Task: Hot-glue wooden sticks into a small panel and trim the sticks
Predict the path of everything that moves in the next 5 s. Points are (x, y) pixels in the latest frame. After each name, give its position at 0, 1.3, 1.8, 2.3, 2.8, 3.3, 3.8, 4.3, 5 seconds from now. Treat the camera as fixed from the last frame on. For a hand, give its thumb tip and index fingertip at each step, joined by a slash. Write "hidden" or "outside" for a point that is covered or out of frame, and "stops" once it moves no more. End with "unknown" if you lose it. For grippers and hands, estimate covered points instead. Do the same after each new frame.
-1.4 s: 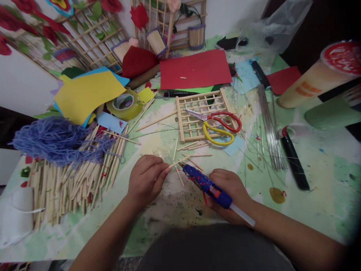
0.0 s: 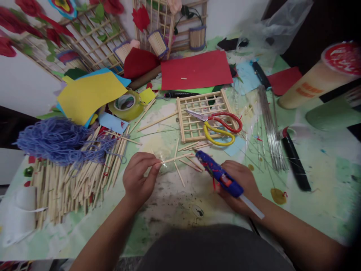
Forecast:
blue hot glue gun: (221, 175) (212, 187) stops
small panel of glued sticks: hidden hidden hidden (153, 166) (159, 171) (163, 181) (161, 182) (163, 183) (156, 178)
short wooden stick: (175, 158) hidden hidden (161, 175) (163, 183) (164, 183) (168, 182) hidden hidden
left hand: (160, 163)/(161, 164) (163, 171)/(164, 174) (157, 175)/(161, 174) (150, 151)/(157, 150) (154, 157)/(158, 149) (159, 163)/(160, 151) (159, 165)/(160, 151) (158, 167)/(156, 150) (149, 164)/(148, 147)
right hand: (213, 182)/(221, 185) (163, 177)/(164, 171) (162, 169)/(166, 170) (167, 157)/(171, 156) (155, 168)/(158, 160) (155, 166)/(158, 159) (158, 165)/(159, 161) (157, 163)/(160, 158) (166, 200)/(147, 157)

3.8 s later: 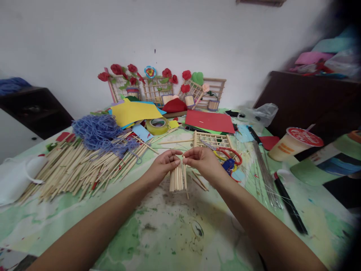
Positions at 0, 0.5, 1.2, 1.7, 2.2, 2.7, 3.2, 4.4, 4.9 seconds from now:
red and yellow scissors: (226, 156) (226, 156) (226, 156) (226, 156) (226, 156) (226, 156) (226, 156) (226, 156) (215, 155)
small panel of glued sticks: (177, 178) (178, 178) (176, 171) (173, 170) (173, 170) (172, 164) (172, 156) (172, 159) (172, 162)
left hand: (182, 160)/(182, 154) (183, 160)/(180, 152) (178, 155)/(176, 147) (177, 155)/(173, 147) (177, 154)/(173, 144) (172, 150)/(166, 136) (177, 157)/(170, 140) (180, 160)/(175, 149) (178, 160)/(171, 146)
right hand: (182, 160)/(183, 158) (180, 160)/(182, 158) (178, 192)/(175, 153) (174, 191)/(173, 154) (175, 194)/(173, 154) (177, 184)/(179, 158) (173, 176)/(180, 154) (221, 151)/(224, 151) (215, 153)/(217, 149)

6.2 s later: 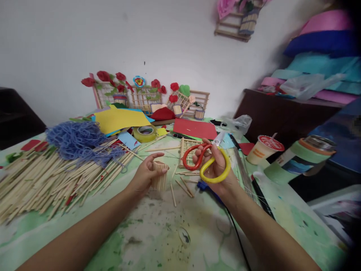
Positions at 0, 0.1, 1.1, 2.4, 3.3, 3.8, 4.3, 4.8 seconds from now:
red and yellow scissors: (207, 160) (211, 159) (193, 177) (192, 184) (190, 185) (188, 185) stops
small panel of glued sticks: (160, 177) (160, 177) (164, 184) (163, 180) (162, 180) stops
left hand: (168, 169)/(163, 154) (169, 169)/(164, 154) (172, 174)/(166, 154) (172, 176)/(162, 148) (168, 176)/(158, 146) (169, 174)/(157, 145) (165, 175)/(155, 143) (167, 176)/(156, 143)
right hand: (211, 146)/(206, 142) (203, 153)/(205, 145) (184, 183)/(187, 170) (181, 196)/(182, 172) (179, 189)/(185, 183) (177, 188)/(185, 183) (174, 194)/(178, 172) (175, 190)/(178, 172)

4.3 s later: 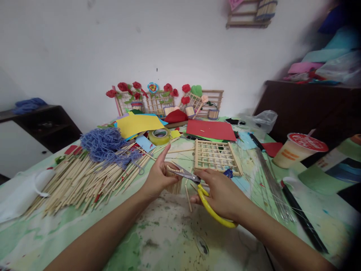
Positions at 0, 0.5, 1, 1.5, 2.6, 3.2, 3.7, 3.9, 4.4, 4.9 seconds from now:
red and yellow scissors: (202, 190) (201, 191) (202, 187) (225, 162) (217, 159) stops
small panel of glued sticks: (174, 181) (175, 182) (174, 181) (179, 182) (179, 186) (182, 171) (183, 173) (184, 171) (185, 178) (183, 187)
left hand: (180, 178)/(168, 145) (181, 180)/(170, 146) (183, 176)/(166, 145) (181, 169)/(174, 156) (184, 172)/(176, 156) (182, 171)/(178, 153) (189, 179)/(182, 161) (189, 180)/(185, 168) (189, 180)/(187, 168) (189, 181)/(186, 171)
right hand: (189, 200)/(192, 176) (190, 195)/(193, 176) (191, 187)/(200, 188) (223, 162)/(225, 154) (185, 205)/(182, 174) (186, 191)/(184, 158) (184, 193)/(182, 162) (187, 180)/(185, 162) (193, 166)/(190, 169) (189, 173)/(189, 181)

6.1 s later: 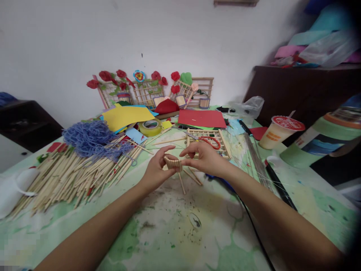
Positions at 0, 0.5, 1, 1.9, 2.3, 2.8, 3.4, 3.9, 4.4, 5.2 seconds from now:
red and yellow scissors: (208, 142) (208, 142) (208, 142) (202, 145) (209, 152) (198, 173) (197, 176) (196, 177) (194, 179) (200, 168)
small panel of glued sticks: (173, 163) (173, 162) (171, 160) (167, 163) (164, 158) stops
left hand: (180, 168)/(175, 148) (180, 169)/(174, 145) (180, 164)/(169, 142) (173, 159)/(173, 149) (173, 159)/(171, 147) (173, 161)/(169, 147) (170, 157)/(165, 145) (168, 156)/(164, 145) (171, 159)/(166, 147) (168, 153)/(165, 146)
right hand: (182, 160)/(180, 158) (180, 162)/(179, 164) (179, 158)/(178, 161) (200, 145)/(202, 138) (204, 153)/(198, 138) (190, 179)/(194, 164) (190, 180)/(194, 169) (187, 183)/(193, 174) (185, 185)/(193, 177) (187, 172)/(198, 170)

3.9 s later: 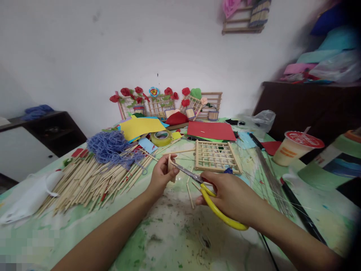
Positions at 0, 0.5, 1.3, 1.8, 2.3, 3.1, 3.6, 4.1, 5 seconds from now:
red and yellow scissors: (206, 191) (204, 193) (211, 182) (213, 181) (199, 217) (195, 233) (210, 154) (204, 154) (208, 158)
left hand: (179, 168)/(175, 156) (182, 170)/(177, 158) (179, 165)/(176, 157) (177, 162)/(175, 158) (174, 162)/(173, 158) (178, 202)/(180, 194) unknown
right hand: (197, 197)/(203, 187) (195, 198)/(203, 191) (197, 185)/(207, 184) (199, 185)/(212, 183) (203, 219)/(200, 211) (202, 233)/(198, 222) (210, 154)/(211, 150) (209, 168)/(208, 167) (191, 182)/(195, 183)

